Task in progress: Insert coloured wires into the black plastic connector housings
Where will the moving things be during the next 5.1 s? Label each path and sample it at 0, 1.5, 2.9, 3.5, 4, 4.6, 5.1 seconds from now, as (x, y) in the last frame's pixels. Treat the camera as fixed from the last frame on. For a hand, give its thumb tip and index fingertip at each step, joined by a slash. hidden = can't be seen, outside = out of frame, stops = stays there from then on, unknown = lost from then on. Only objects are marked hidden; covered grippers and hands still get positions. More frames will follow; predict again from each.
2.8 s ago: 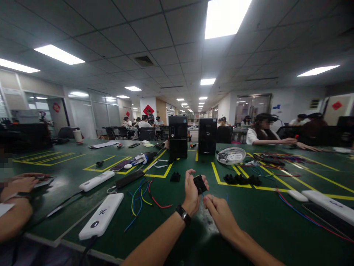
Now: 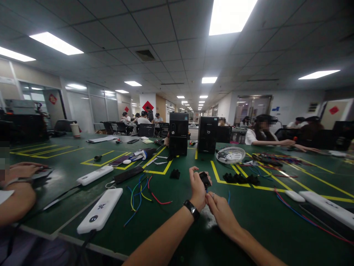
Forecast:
black plastic connector housing: (205, 180) (192, 177) (182, 174) stops
blue wire: (221, 207) hidden (137, 200) stops
black plastic connector housing: (228, 177) (228, 177) (228, 177) (228, 177) (231, 177) (218, 179) (200, 173)
blue wire: (309, 219) (309, 219) (309, 219) (309, 219) (310, 221) (287, 202) (231, 191)
left hand: (200, 171)/(198, 169) (226, 200)/(230, 195) (239, 234)/(242, 233) (222, 183)/(221, 175) (235, 182)/(230, 174) (229, 189)/(220, 174) (206, 178)/(197, 163)
right hand: (206, 194)/(208, 206) (190, 179)/(192, 176) (183, 172)/(181, 173) (278, 204)/(280, 203) (285, 203)/(282, 200) (264, 181)/(258, 184) (218, 176)/(216, 180)

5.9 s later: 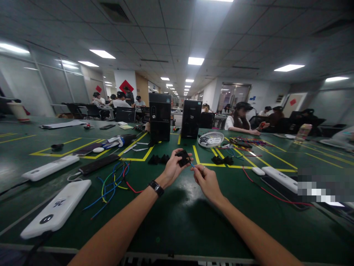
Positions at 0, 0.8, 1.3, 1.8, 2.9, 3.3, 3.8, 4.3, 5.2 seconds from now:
black plastic connector housing: (183, 157) (184, 157) (185, 159) (185, 160) (181, 163) stops
blue wire: (204, 181) (202, 183) (202, 185) (199, 187) (199, 187) (195, 187) (194, 189) (193, 190) (199, 184)
left hand: (182, 157)/(181, 150) (187, 159)/(183, 151) (188, 163)/(186, 153) (188, 164)/(187, 155) (179, 154)/(185, 156) (177, 156)/(183, 153) (178, 156)/(182, 152) (178, 156)/(182, 151) (177, 152)/(178, 150)
right hand: (195, 169)/(191, 170) (192, 172)/(190, 178) (191, 174)/(189, 179) (188, 175)/(188, 187) (187, 173)/(184, 183) (184, 174)/(184, 184) (184, 176)/(185, 186) (182, 177)/(183, 187) (187, 172)/(186, 181)

